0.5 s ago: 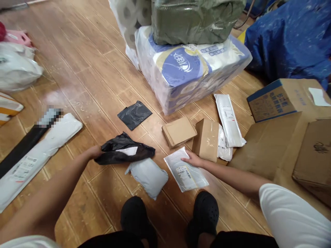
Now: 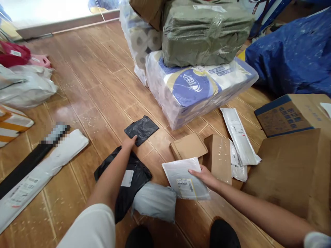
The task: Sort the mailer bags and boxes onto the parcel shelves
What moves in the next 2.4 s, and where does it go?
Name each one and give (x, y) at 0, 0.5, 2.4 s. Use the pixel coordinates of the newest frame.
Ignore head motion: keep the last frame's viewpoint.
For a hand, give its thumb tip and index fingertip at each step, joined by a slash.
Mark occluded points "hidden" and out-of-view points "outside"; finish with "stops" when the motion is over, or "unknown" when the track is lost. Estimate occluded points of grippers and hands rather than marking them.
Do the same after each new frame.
white bubble mailer with barcode label: (186, 179) (196, 166) (200, 189)
small crumpled white mailer: (237, 164) (237, 164) (244, 158)
right hand: (190, 171)/(188, 167) (208, 155)/(203, 155) (242, 167)/(246, 160)

